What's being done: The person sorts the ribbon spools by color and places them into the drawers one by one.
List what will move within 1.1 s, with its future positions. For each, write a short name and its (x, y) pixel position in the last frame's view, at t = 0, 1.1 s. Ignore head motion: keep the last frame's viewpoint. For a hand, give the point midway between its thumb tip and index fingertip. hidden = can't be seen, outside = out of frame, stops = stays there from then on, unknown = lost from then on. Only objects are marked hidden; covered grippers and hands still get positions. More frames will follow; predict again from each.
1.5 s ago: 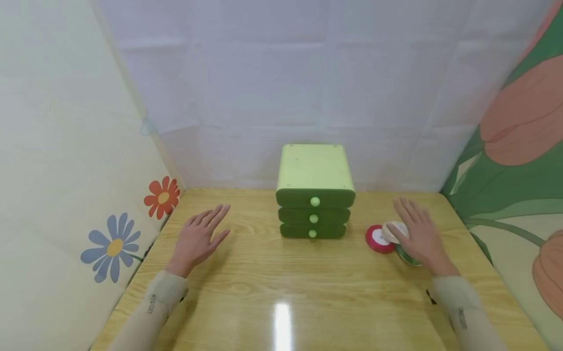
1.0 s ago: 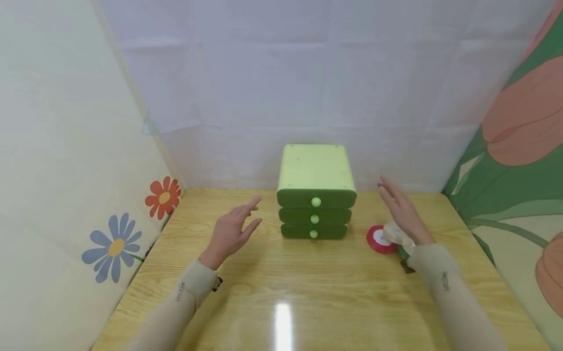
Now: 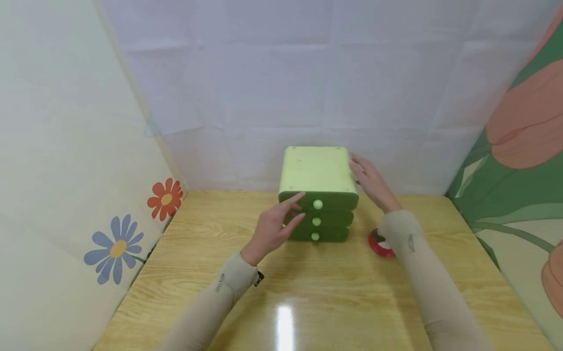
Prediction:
left hand: (295, 205) (307, 202)

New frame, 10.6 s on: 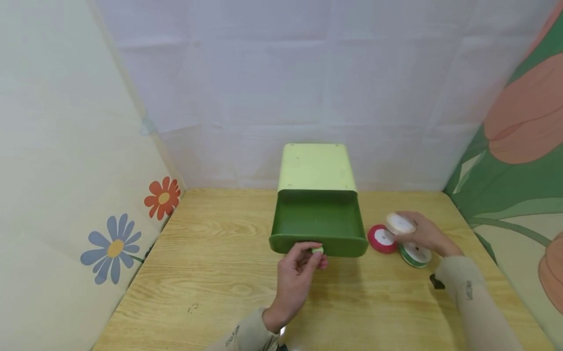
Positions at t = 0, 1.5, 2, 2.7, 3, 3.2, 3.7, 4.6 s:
cream ribbon spool: (400, 224) (384, 196) (371, 196) (346, 200) (339, 201) (337, 203) (331, 207) (323, 219)
right hand: (385, 225) (369, 195) (357, 196) (333, 199) (326, 201) (322, 203) (316, 209) (316, 214)

